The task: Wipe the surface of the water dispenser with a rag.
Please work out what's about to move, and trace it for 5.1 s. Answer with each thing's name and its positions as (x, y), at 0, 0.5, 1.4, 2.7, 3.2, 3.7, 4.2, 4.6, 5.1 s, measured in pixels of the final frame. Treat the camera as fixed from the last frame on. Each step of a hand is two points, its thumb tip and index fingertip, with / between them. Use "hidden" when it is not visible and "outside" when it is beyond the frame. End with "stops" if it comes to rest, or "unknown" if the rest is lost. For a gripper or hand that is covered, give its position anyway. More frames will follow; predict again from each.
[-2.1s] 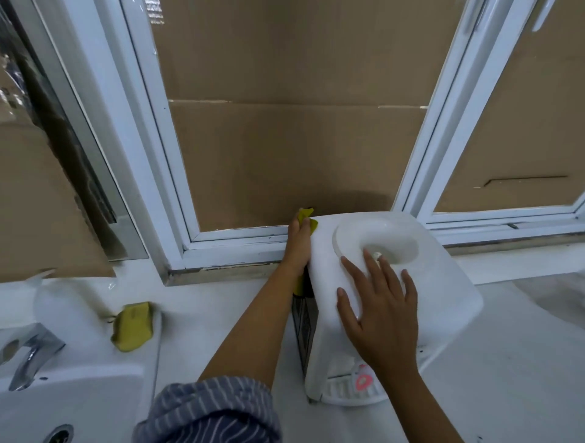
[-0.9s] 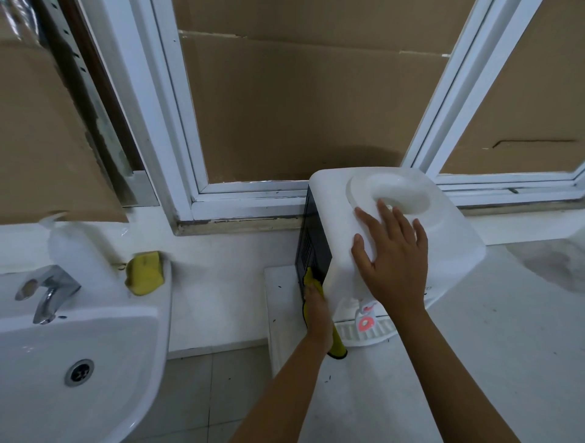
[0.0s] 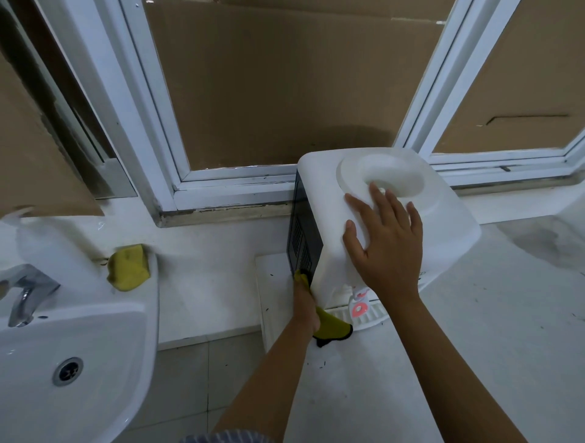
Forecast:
yellow rag with black trim: (324, 320) (322, 325) (319, 251) (317, 312) (326, 304) (327, 272) (353, 282) (435, 297) (396, 282)
left hand: (305, 269)/(317, 275) (304, 281)/(317, 284) (328, 214)/(311, 203) (308, 266)/(309, 270) (306, 263)/(316, 264) (317, 248)/(307, 245) (370, 254)/(360, 248) (450, 259)/(410, 274) (429, 250)/(386, 242)
right hand: (351, 219)/(358, 194) (352, 221)/(357, 195) (366, 213)/(356, 194) (364, 215)/(355, 198) (382, 207)/(361, 191) (490, 196)/(453, 184) (468, 211)/(444, 197) (489, 214)/(446, 197) (486, 210)/(460, 199)

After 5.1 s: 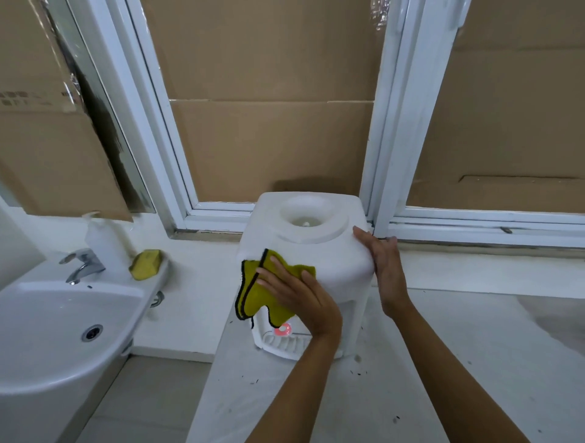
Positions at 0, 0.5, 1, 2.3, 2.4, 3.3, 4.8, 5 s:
yellow rag with black trim: (270, 288) (310, 284) (317, 270) (372, 314) (397, 326) (423, 322) (375, 287) (377, 251)
left hand: (300, 266)/(274, 257) (352, 300)/(343, 271) (351, 291)/(363, 269) (378, 316)/(392, 314) (389, 310)/(403, 310) (371, 258)/(386, 264) (373, 218)/(360, 216) (371, 215)/(359, 207)
right hand: (374, 245)/(356, 234) (411, 238)/(368, 233) (412, 244)/(370, 237) (460, 284)/(415, 280) (469, 292)/(424, 287) (435, 293)/(422, 298) (376, 288)/(365, 280) (380, 258)/(371, 246)

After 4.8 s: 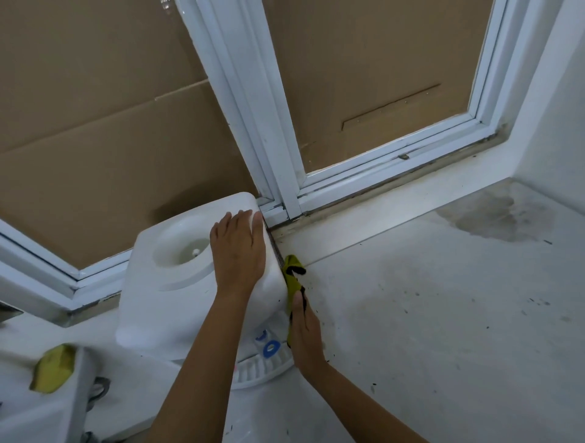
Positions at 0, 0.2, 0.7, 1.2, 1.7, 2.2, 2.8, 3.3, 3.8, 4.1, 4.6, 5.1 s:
yellow rag with black trim: (293, 288) (279, 250) (261, 200) (284, 253) (288, 263) (304, 306) (305, 306) (309, 346) (304, 305) (307, 341) (322, 355) (291, 389)
left hand: (255, 220)/(250, 217) (250, 218)/(243, 209) (256, 217)/(245, 208) (258, 216)/(246, 209) (259, 213)/(250, 214) (259, 218)/(250, 214) (259, 218)/(251, 218) (261, 219)/(252, 217) (260, 218)/(252, 215) (258, 214)/(250, 209) (198, 311)/(222, 297) (92, 425)/(127, 398)
right hand: (292, 291)/(283, 284) (283, 258)/(272, 246) (266, 198)/(252, 209) (284, 245)/(280, 257) (290, 272)/(279, 266) (306, 296)/(294, 294) (306, 310)/(298, 304) (316, 324)/(317, 323) (299, 288)/(292, 294) (310, 315)/(309, 321) (332, 313)/(319, 321) (296, 338)/(278, 350)

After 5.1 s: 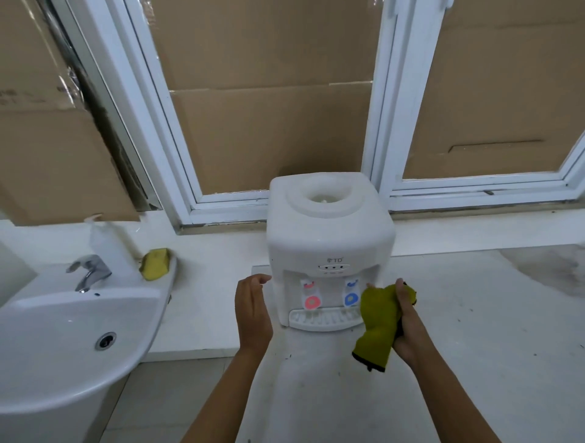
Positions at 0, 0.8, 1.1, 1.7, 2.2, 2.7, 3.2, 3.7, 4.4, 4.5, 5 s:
yellow rag with black trim: (381, 322) (310, 263) (291, 272) (295, 289) (352, 232) (307, 231) (347, 226) (308, 231) (305, 221) (301, 230) (300, 275)
left hand: (255, 282)/(270, 278) (229, 277)/(247, 276) (222, 273)/(239, 272) (214, 274)/(230, 271) (245, 252)/(259, 251) (246, 241)/(258, 239) (248, 243)/(262, 242) (252, 236)/(269, 233) (230, 236)/(253, 237) (226, 237)/(249, 238) (207, 244)/(229, 242)
right hand: (395, 285)/(377, 290) (304, 271)/(303, 249) (283, 285)/(262, 257) (275, 305)/(262, 283) (348, 243)/(352, 220) (299, 239)/(301, 227) (345, 235)/(344, 225) (304, 242)/(306, 226) (265, 212)/(267, 212) (263, 225)/(257, 213) (281, 288)/(265, 274)

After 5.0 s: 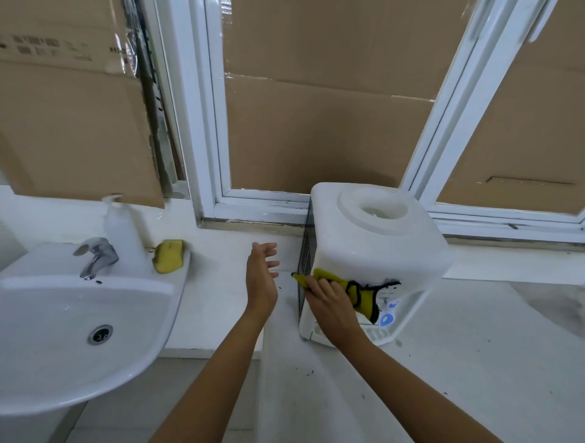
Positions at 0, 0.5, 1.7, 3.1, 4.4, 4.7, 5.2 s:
yellow rag with black trim: (346, 290) (342, 306) (345, 289) (469, 400) (472, 335) (472, 335) (439, 331)
left hand: (255, 246)/(275, 246) (252, 246)/(271, 246) (274, 270)/(298, 276) (453, 354)/(447, 357) (468, 302)/(467, 310) (484, 331)/(459, 335) (421, 310)/(413, 306)
right hand: (323, 302)/(307, 285) (320, 318)/(310, 295) (344, 307)/(330, 272) (484, 357)/(459, 344) (487, 319)/(483, 324) (488, 320)/(486, 323) (445, 305)/(446, 307)

